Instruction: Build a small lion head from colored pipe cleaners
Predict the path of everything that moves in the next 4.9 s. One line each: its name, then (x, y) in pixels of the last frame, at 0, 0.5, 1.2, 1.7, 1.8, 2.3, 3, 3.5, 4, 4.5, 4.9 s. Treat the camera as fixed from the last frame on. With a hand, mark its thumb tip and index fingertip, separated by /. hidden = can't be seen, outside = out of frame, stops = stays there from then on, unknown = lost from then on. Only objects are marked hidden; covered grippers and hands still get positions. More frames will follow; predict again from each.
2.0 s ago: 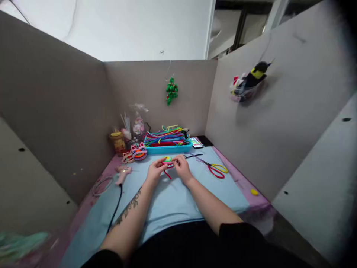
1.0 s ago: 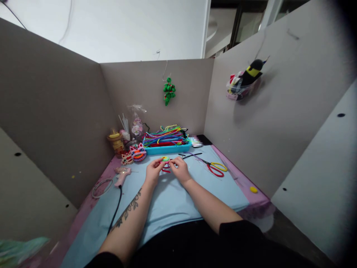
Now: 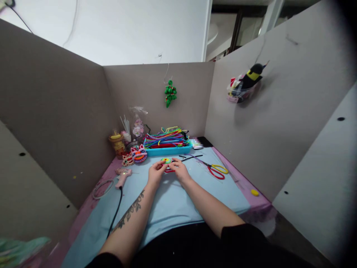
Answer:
right hand: (170, 164)/(169, 166) (171, 165)/(171, 165) (167, 169)/(167, 164) (171, 163)/(171, 164) (170, 163)/(170, 164) (171, 164)/(170, 161) (170, 165)/(169, 163) (170, 166)/(170, 166) (171, 163)/(170, 162) (172, 163)/(172, 163) (174, 162)/(175, 161)

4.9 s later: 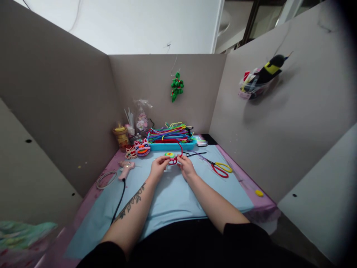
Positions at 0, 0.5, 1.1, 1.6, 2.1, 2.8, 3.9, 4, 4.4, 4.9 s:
right hand: (177, 157)/(178, 157) (176, 158)/(176, 158) (173, 159)/(174, 161) (173, 162)/(172, 161) (174, 161)/(172, 162) (174, 161)/(173, 162) (174, 162)/(171, 162) (174, 162)/(172, 163) (176, 160)/(174, 161) (175, 159)/(174, 161)

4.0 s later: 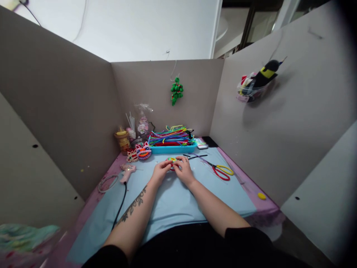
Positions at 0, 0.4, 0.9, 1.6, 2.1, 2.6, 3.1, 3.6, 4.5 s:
left hand: (172, 165)/(173, 162) (172, 165)/(170, 160) (171, 164)/(170, 161) (171, 163)/(170, 160) (169, 161)/(170, 158) (173, 164)/(171, 158) (171, 163)/(170, 159) (171, 162)/(169, 159) (172, 163)/(167, 157)
right hand: (174, 165)/(172, 166) (176, 163)/(175, 164) (176, 162)/(175, 164) (176, 159)/(174, 161) (176, 160)/(174, 158) (176, 160)/(175, 161) stops

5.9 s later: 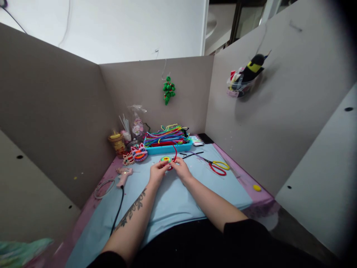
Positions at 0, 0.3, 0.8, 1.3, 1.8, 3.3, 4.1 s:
right hand: (171, 162)/(173, 165) (172, 160)/(174, 165) (180, 159)/(177, 155) (179, 160)/(174, 157) (173, 162)/(174, 162) (172, 164)/(172, 158) (171, 164)/(170, 162)

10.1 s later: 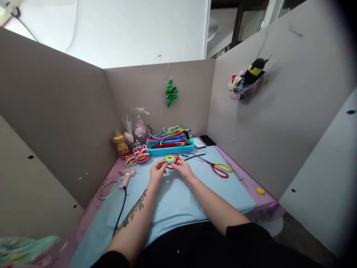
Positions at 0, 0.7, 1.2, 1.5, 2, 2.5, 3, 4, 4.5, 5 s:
left hand: (168, 163)/(167, 161) (167, 162)/(162, 160) (172, 165)/(169, 158) (171, 165)/(170, 158) (173, 167)/(170, 160) (172, 169)/(170, 158) (171, 170)/(166, 156) (173, 169)/(166, 156) (169, 164)/(170, 166) (164, 162)/(166, 163)

